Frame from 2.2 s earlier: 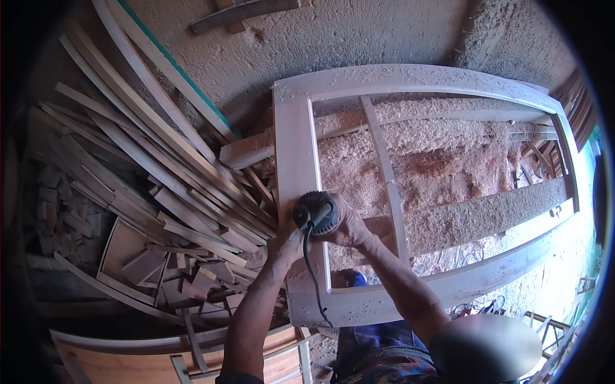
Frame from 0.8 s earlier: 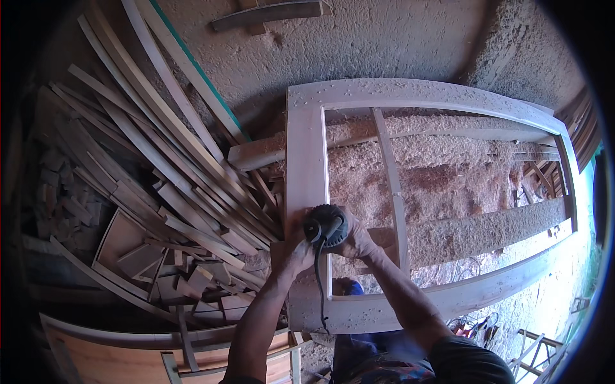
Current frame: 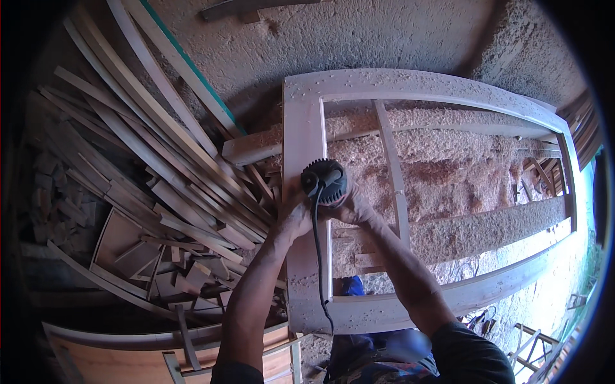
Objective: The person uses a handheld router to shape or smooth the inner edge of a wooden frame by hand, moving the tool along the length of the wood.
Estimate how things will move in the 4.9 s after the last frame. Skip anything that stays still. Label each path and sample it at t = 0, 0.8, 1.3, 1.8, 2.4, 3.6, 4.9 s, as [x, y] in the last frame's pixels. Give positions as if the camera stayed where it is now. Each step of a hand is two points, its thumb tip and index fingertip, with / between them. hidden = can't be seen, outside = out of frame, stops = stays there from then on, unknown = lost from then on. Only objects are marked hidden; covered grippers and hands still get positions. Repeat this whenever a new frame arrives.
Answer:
black and red corded handheld router: [325, 182] [321, 260] [321, 236] [323, 200] [322, 140] [329, 273] [325, 241]
left hand: [325, 206]/[323, 186] [305, 241]/[308, 235] [315, 254]/[308, 224] [309, 199]/[319, 190] [321, 166]/[321, 149] [319, 271]/[320, 256] [315, 248]/[316, 233]
right hand: [314, 213]/[318, 174] [320, 276]/[322, 246] [317, 261]/[319, 224] [315, 231]/[320, 190] [313, 175]/[318, 137] [324, 295]/[325, 265] [318, 272]/[321, 234]

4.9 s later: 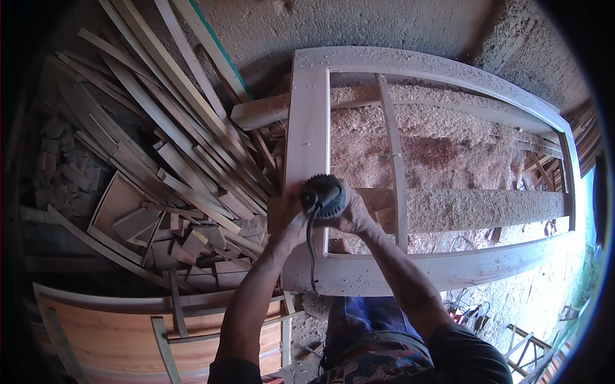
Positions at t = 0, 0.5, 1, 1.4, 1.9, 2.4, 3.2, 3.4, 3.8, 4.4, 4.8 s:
black and red corded handheld router: [323, 197] [320, 243] [321, 257] [320, 243] [325, 199] [322, 247] [317, 258] [315, 256] [318, 231] [324, 140] [326, 120]
left hand: [313, 206]/[315, 193] [304, 224]/[320, 226] [307, 235]/[319, 236] [303, 225]/[315, 220] [317, 206]/[319, 194] [305, 236]/[312, 224] [294, 245]/[305, 240] [291, 243]/[301, 240] [303, 220]/[311, 215] [309, 144]/[320, 140] [318, 131]/[318, 129]
right hand: [315, 225]/[320, 186] [320, 257]/[321, 228] [322, 268]/[319, 239] [318, 257]/[318, 228] [316, 233]/[320, 191] [324, 263]/[318, 233] [319, 268]/[313, 243] [318, 266]/[312, 241] [320, 246]/[317, 218] [315, 170]/[319, 132] [321, 149]/[323, 121]

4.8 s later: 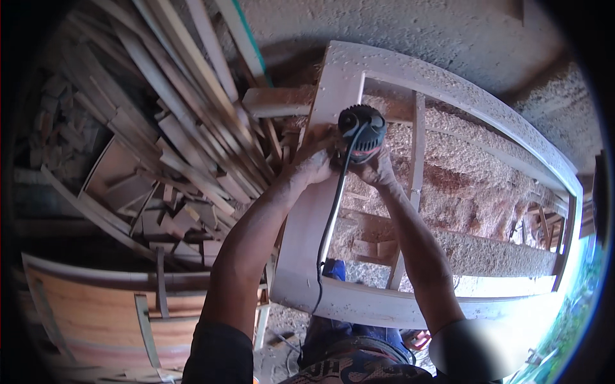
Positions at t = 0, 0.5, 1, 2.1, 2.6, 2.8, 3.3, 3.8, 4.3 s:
black and red corded handheld router: [361, 132] [329, 242] [328, 265] [330, 266] [352, 283] [347, 280] [331, 275] [316, 273] [306, 275]
left hand: [349, 141]/[349, 137] [312, 241]/[313, 223] [312, 266]/[302, 245] [350, 274]/[328, 264] [371, 283]/[354, 276] [367, 281]/[348, 276] [353, 278]/[333, 275] [345, 277]/[317, 267] [337, 277]/[316, 271]
right hand: [348, 165]/[358, 133] [321, 262]/[323, 228] [321, 289]/[319, 255] [348, 290]/[316, 262] [373, 303]/[344, 279] [368, 301]/[338, 276] [350, 298]/[323, 273] [335, 295]/[314, 271] [327, 293]/[310, 271]

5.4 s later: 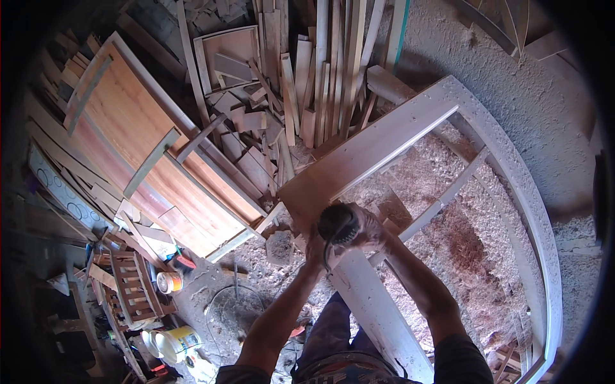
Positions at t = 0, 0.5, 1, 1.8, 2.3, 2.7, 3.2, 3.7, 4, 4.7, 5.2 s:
black and red corded handheld router: [339, 225] [347, 242] [332, 221] [312, 198] [306, 198] [330, 183] [321, 189] [316, 209] [326, 224] [358, 257] [386, 300]
left hand: [346, 244]/[338, 222] [356, 257]/[347, 237] [341, 243]/[332, 218] [323, 225]/[320, 200] [313, 212]/[317, 192] [328, 197]/[338, 178] [331, 217]/[328, 185] [332, 240]/[329, 225] [346, 251]/[343, 234] [370, 281]/[361, 257] [393, 315]/[386, 295]
right hand: [337, 251]/[334, 211] [348, 267]/[342, 228] [336, 244]/[328, 205] [311, 220]/[319, 189] [306, 214]/[321, 183] [323, 201]/[342, 173] [317, 213]/[327, 178] [328, 241]/[325, 203] [338, 256]/[336, 220] [365, 286]/[363, 254] [391, 329]/[389, 298]

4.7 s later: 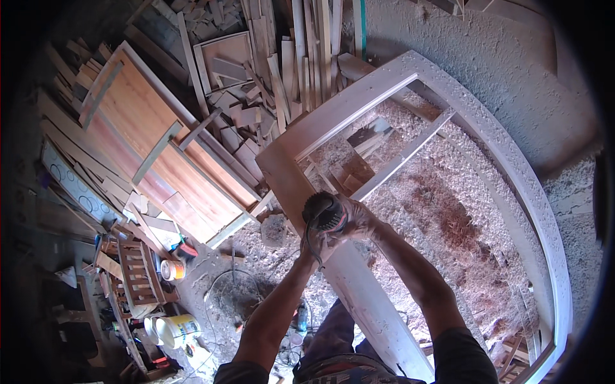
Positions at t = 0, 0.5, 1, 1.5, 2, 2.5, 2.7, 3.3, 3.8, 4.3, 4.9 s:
black and red corded handheld router: [325, 213] [354, 256] [368, 283] [347, 252] [327, 225] [310, 206] [308, 199] [294, 178] [322, 218] [347, 259] [366, 288]
left hand: [342, 242]/[331, 217] [367, 278]/[357, 254] [374, 292]/[366, 271] [360, 268]/[353, 249] [347, 250]/[337, 231] [332, 233]/[325, 220] [332, 227]/[325, 217] [323, 208]/[313, 193] [340, 243]/[330, 228] [366, 278]/[356, 254] [366, 293]/[360, 280]
right hand: [329, 238]/[326, 206] [359, 286]/[352, 248] [373, 302]/[367, 266] [354, 277]/[345, 238] [337, 250]/[328, 218] [323, 232]/[315, 199] [319, 225]/[312, 193] [307, 205]/[300, 175] [331, 243]/[324, 212] [357, 285]/[351, 248] [373, 304]/[369, 273]

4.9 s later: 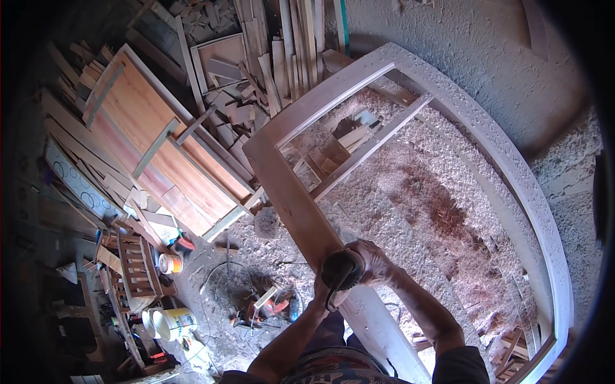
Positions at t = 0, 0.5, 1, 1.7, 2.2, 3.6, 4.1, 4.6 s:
black and red corded handheld router: [343, 269] [333, 262] [324, 253] [311, 235] [298, 226] [285, 196] [278, 183] [270, 167]
left hand: [346, 277]/[340, 263] [347, 272]/[337, 255] [342, 264]/[332, 244] [328, 257]/[321, 235] [321, 248]/[310, 226] [311, 223]/[297, 216] [303, 211]/[291, 207] [297, 195]/[287, 183]
right hand: [349, 284]/[342, 250] [340, 278]/[334, 243] [334, 271]/[326, 234] [322, 254]/[314, 219] [312, 243]/[305, 211] [299, 217]/[291, 186] [291, 202]/[284, 174] [282, 188]/[278, 161]

